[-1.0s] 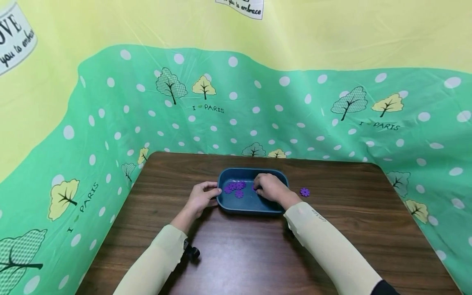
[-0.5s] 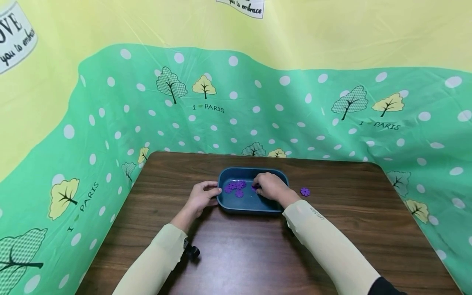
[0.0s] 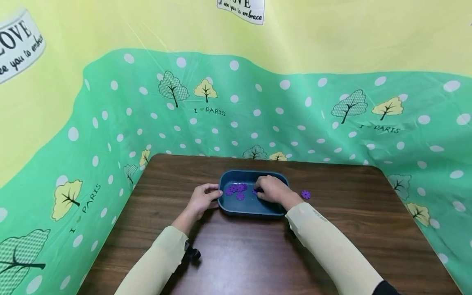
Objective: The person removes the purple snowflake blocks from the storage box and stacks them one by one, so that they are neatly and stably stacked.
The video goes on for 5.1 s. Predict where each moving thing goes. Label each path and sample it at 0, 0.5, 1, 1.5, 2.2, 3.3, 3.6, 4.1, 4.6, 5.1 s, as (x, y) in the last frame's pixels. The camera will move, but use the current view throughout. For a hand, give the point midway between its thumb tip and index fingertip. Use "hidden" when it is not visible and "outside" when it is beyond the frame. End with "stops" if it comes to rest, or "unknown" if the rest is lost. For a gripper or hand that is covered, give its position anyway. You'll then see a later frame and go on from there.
purple snowflake block: (256, 189) (257, 189) (262, 187) (270, 183) (290, 182) (306, 193) stops
right hand: (262, 192) (264, 190) (268, 189) (277, 184) (298, 182) (316, 194) stops

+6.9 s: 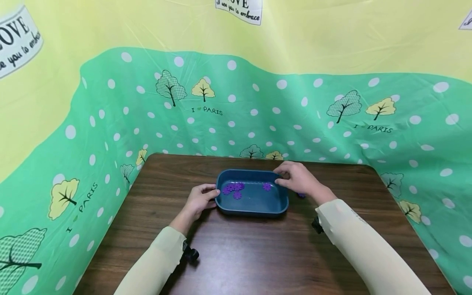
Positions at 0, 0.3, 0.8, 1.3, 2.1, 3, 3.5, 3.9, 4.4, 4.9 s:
right hand: (282, 178) (276, 180) (269, 185) (265, 187) (268, 189) (270, 191) (273, 192) (272, 193) (269, 192) (268, 190)

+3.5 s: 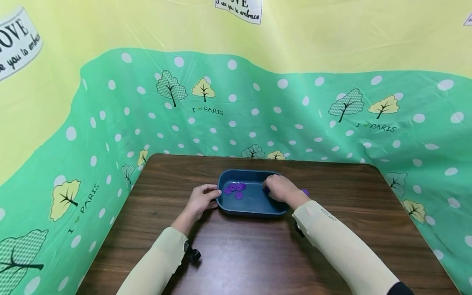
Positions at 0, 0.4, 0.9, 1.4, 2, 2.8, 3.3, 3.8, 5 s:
purple snowflake block: hidden (266, 191) (265, 189) (265, 188) (268, 185) (283, 180) (295, 185) (303, 189) (303, 192)
right hand: (274, 192) (273, 193) (271, 192) (269, 190) (274, 186) (290, 183) (303, 185) (312, 191) (312, 194)

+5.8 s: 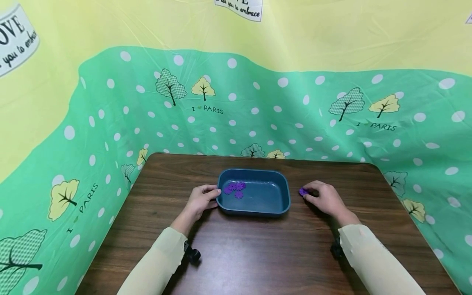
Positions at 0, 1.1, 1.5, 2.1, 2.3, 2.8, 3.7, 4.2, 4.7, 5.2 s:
right hand: (313, 192) (290, 175) (271, 178) (256, 186) (252, 190) (246, 195) (243, 198) (242, 198) (242, 198) (241, 194)

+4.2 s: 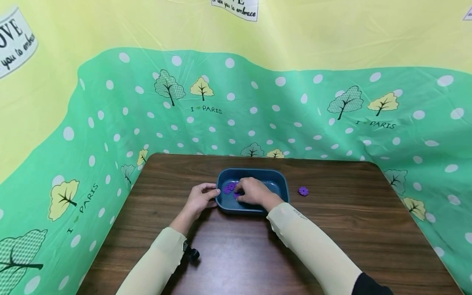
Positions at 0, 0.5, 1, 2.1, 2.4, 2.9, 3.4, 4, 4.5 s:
purple snowflake block: (237, 195) (237, 195) (238, 192) (251, 184) (257, 181) (270, 180) (286, 178) (300, 184) (304, 188)
right hand: (242, 198) (241, 197) (241, 194) (256, 186) (263, 183) (277, 182) (293, 180) (308, 184) (312, 188)

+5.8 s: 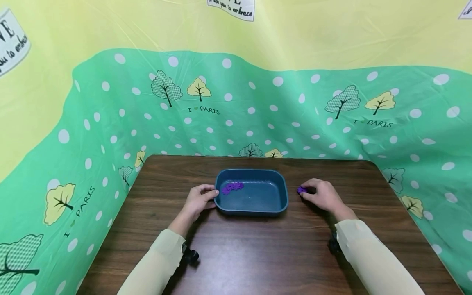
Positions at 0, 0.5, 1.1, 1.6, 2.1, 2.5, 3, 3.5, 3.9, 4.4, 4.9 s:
right hand: (309, 191) (310, 191) (305, 182) (279, 175) (257, 181) (250, 185) (248, 187) stops

